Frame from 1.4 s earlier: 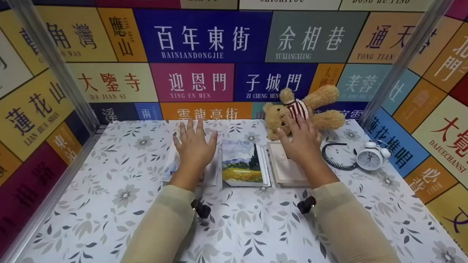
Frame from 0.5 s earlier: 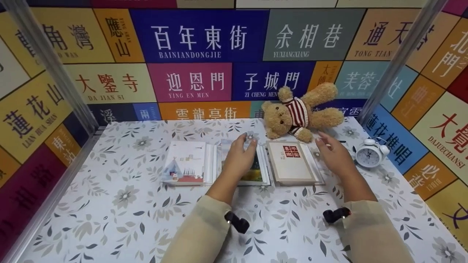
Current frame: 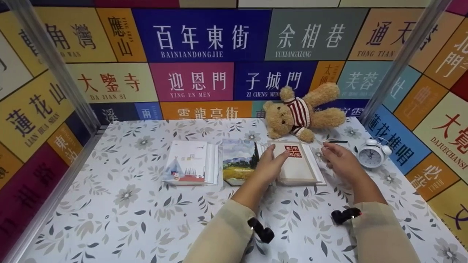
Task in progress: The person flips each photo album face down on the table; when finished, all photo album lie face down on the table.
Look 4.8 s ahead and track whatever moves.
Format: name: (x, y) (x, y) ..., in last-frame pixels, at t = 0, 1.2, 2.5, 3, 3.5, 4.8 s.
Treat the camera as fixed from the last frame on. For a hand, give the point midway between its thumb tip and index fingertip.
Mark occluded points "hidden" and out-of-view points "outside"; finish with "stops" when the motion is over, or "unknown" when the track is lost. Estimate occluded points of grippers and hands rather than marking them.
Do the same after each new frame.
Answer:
left hand: (284, 144) (290, 157) (298, 150) (300, 159) (299, 163) (297, 164)
right hand: (326, 142) (306, 158) (309, 137) (314, 138) (312, 137) (317, 151)

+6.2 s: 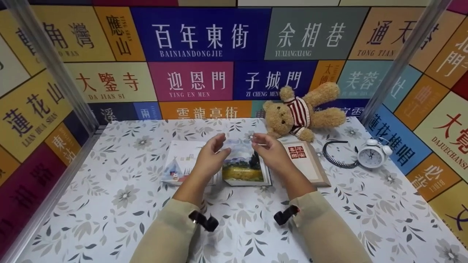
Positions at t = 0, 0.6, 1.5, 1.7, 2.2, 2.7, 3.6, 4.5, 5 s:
green photo album with landscape painting cover: (244, 162) (244, 162) (242, 160) (241, 158) (242, 155) (239, 152) (247, 153) (246, 159) (246, 160)
left hand: (232, 137) (231, 147) (229, 146) (231, 143) (234, 138) (239, 134) (243, 147) (242, 159) (242, 156)
right hand: (257, 135) (260, 143) (253, 149) (252, 149) (245, 143) (249, 134) (257, 136) (262, 151) (261, 153)

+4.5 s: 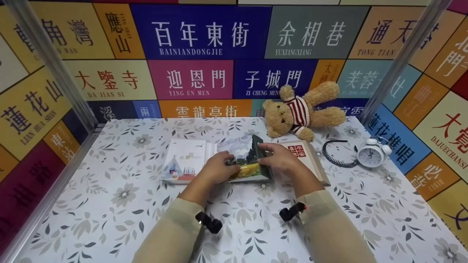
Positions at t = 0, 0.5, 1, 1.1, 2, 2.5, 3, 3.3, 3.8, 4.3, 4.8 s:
white photo album with light blue spine: (188, 160) (188, 160) (188, 160) (188, 160) (188, 160) (188, 160) (187, 153) (192, 152) (195, 152) stops
left hand: (241, 157) (241, 155) (226, 137) (217, 132) (173, 137) (174, 147) (177, 130) (185, 127) (199, 129) (195, 132) (195, 139)
right hand: (262, 149) (261, 151) (244, 137) (235, 136) (204, 146) (200, 153) (200, 146) (200, 140) (207, 135) (208, 137) (210, 142)

